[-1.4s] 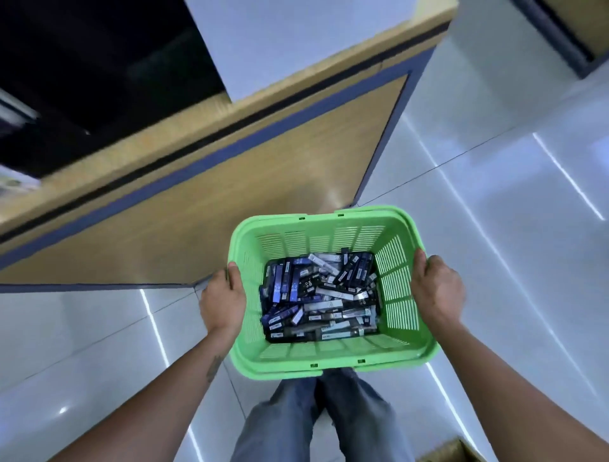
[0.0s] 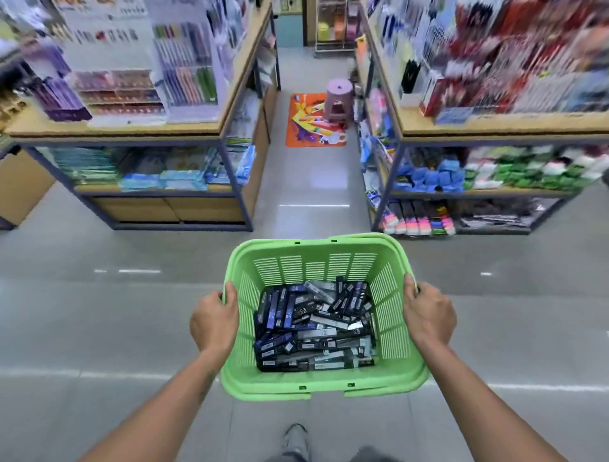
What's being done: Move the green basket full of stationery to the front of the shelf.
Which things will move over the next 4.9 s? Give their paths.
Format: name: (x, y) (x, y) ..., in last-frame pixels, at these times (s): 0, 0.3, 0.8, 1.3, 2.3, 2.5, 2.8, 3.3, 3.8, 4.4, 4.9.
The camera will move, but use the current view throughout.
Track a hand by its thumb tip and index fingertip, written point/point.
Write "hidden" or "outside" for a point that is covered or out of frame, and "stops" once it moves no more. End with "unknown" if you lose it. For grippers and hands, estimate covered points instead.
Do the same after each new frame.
green plastic basket: (324, 317) (333, 230) (336, 134) (312, 82) (303, 21) (302, 19) (302, 15) (296, 12) (291, 16) (293, 26) (296, 51)
left hand: (227, 282)/(228, 316) (260, 191)/(258, 214) (278, 112)/(278, 131) (268, 61)/(268, 75) (272, 13)/(273, 16) (271, 10)/(272, 19) (274, 12)/(275, 22) (272, 15)/(277, 21) (270, 20)/(275, 25) (283, 32)/(290, 35) (286, 57)/(292, 58)
right hand: (414, 275)/(414, 306) (412, 200)/(411, 224) (394, 110)/(395, 129) (355, 59)/(358, 77) (329, 4)/(332, 15) outside/(330, 11) outside/(324, 8) outside/(310, 5) (295, 3)/(301, 8) (287, 17)/(293, 20) (290, 41)/(296, 45)

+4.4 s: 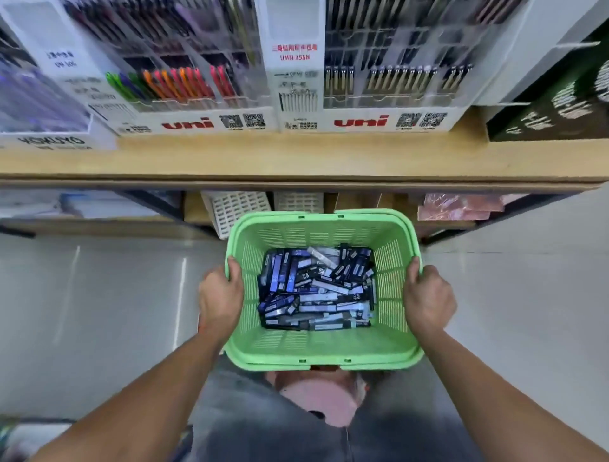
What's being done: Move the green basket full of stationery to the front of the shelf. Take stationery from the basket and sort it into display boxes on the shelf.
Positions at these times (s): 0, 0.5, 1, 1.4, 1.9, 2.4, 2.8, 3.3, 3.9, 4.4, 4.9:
green plastic basket: (324, 290) (312, 295) (306, 284) (307, 278) (309, 283) stops
left hand: (227, 257)/(230, 283) (241, 268)/(242, 288) (253, 265)/(253, 277) (260, 259)/(259, 269) (265, 265)/(260, 267) (297, 279)/(296, 267) (303, 275)/(295, 256) (308, 280)/(299, 259) (301, 282)/(299, 262) (305, 277)/(300, 263) (311, 266)/(306, 259)
right hand: (422, 257)/(420, 284) (386, 273)/(388, 293) (361, 269)/(365, 283) (358, 263)/(360, 276) (352, 266)/(358, 268) (320, 279)/(320, 269) (323, 270)/(320, 253) (310, 281)/(315, 260) (313, 281)/(319, 273) (305, 280)/(308, 274) (301, 283)/(299, 275)

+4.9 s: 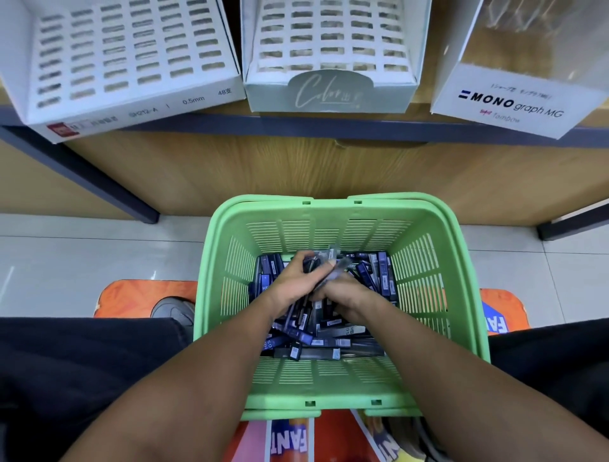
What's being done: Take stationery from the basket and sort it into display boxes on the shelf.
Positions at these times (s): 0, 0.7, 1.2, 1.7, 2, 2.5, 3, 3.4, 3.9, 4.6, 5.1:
bunch of pencil lead cases: (317, 276) (311, 287) (312, 288) (303, 281) (310, 277) (310, 276) (308, 283) (294, 276) (292, 256) outside outside
dark blue lead case: hidden hidden (337, 252) (351, 263) (330, 309) (337, 304) (363, 264) (367, 246) (383, 238) outside outside
left hand: (336, 264)/(321, 253) (327, 282)/(318, 255) (326, 290)/(325, 252) (325, 283)/(315, 240) (330, 277)/(310, 232) (328, 281)/(315, 252) (327, 292)/(319, 270) (321, 289)/(304, 268) (324, 282)/(323, 243) outside outside
right hand: (310, 306)/(305, 288) (323, 322)/(309, 288) (333, 261)/(336, 260) (355, 253)/(353, 253) (328, 287)/(319, 295) (332, 282)/(324, 290) (346, 255)/(347, 252) (346, 252)/(348, 245) (341, 219)/(348, 214) outside outside

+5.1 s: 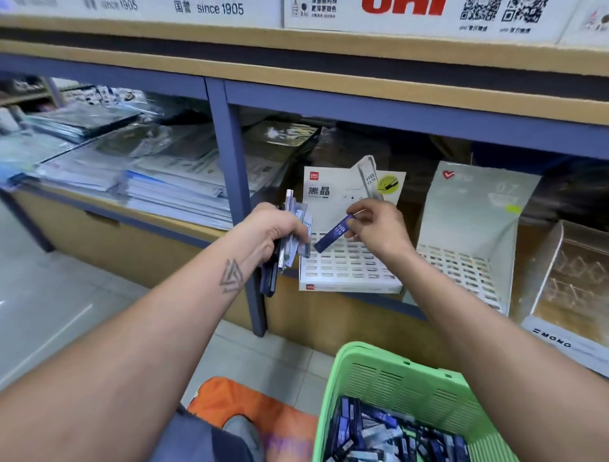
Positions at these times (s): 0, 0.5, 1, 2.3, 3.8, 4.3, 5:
bunch of pencil lead cases: (285, 240) (282, 233) (284, 243) (282, 238) (299, 239) (308, 242) (303, 242)
dark blue lead case: (333, 234) (328, 221) (316, 216) stops
silver lead case: hidden hidden hidden (338, 224) (325, 217) stops
pale blue lead case: hidden hidden hidden hidden hidden (324, 242) (343, 230)
left hand: (310, 247)/(299, 233) (306, 242)/(297, 227) (306, 250)/(299, 236) (308, 236)/(301, 229) (320, 245)/(318, 235) (334, 242)/(336, 235) (324, 245)/(322, 238)
right hand: (353, 222)/(351, 215) (337, 211)/(335, 204) (325, 204)/(319, 199) (355, 202)/(351, 200) (335, 207)/(326, 198) (338, 224)/(334, 218) (359, 214)/(359, 206)

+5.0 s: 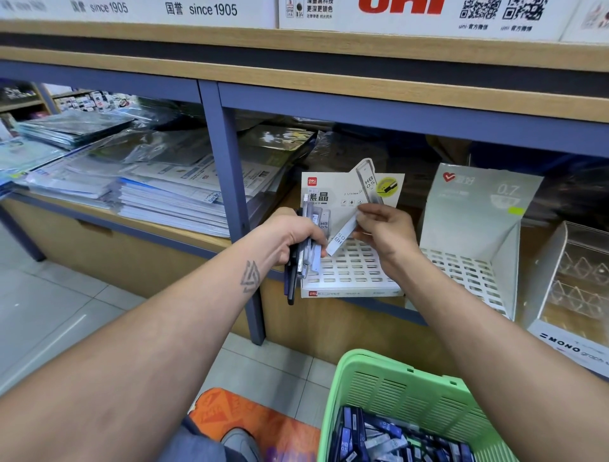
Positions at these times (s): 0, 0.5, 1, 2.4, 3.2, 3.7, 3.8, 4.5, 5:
bunch of pencil lead cases: (303, 248) (309, 243) (297, 240) (301, 241) (425, 241) (482, 260) (497, 270) (507, 282) (503, 284)
pale blue lead case: (343, 235) (344, 245) (336, 229) (318, 249) (469, 250) (549, 256) (564, 260) (565, 307) (542, 307)
left hand: (324, 251)/(322, 243) (333, 239)/(327, 226) (317, 239)/(308, 224) (326, 239)/(319, 224) (456, 240)/(450, 239) (522, 255)/(512, 253) (536, 263)/(528, 264) (538, 280)/(539, 281) (531, 282)/(536, 287)
right hand: (359, 218)/(358, 211) (334, 220)/(334, 214) (346, 231)/(343, 220) (322, 246)/(322, 231) (479, 272)/(472, 249) (565, 269)/(559, 252) (586, 265)/(577, 253) (577, 300)/(579, 290) (556, 304)/(556, 294)

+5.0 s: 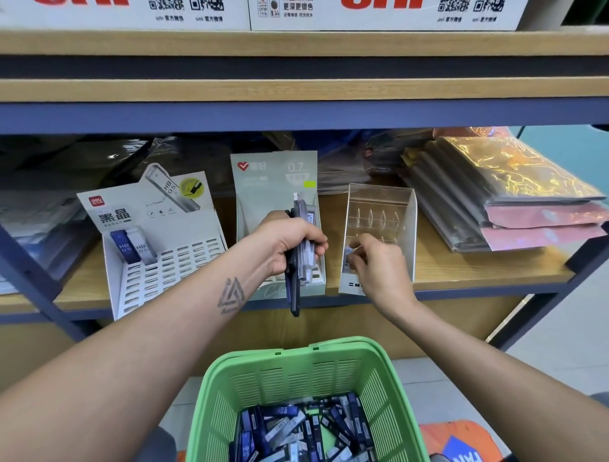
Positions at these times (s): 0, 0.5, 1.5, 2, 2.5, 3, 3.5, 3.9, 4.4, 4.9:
bunch of pencil lead cases: (301, 251) (290, 244) (144, 242) (98, 245) (70, 259) (73, 275) (82, 276) (89, 281) (92, 283) (92, 286)
black lead case: hidden hidden (197, 252) (130, 240) (150, 236) (127, 245) (147, 235) (146, 236) (148, 237) (151, 237)
left hand: (322, 243)/(323, 247) (308, 229)/(308, 231) (171, 234)/(164, 223) (127, 233)/(123, 227) (95, 257)/(92, 242) (94, 270)/(94, 248) (106, 271)/(96, 255) (112, 273)/(99, 259) (112, 276)/(97, 264) (110, 277)/(96, 263)
right hand: (353, 254)/(352, 246) (323, 240)/(328, 242) (202, 270)/(197, 269) (121, 271)/(150, 250) (153, 238)/(137, 206) (128, 232)/(117, 220) (153, 224)/(143, 219) (151, 223)/(139, 221) (157, 222)/(143, 214) (169, 237)/(151, 218)

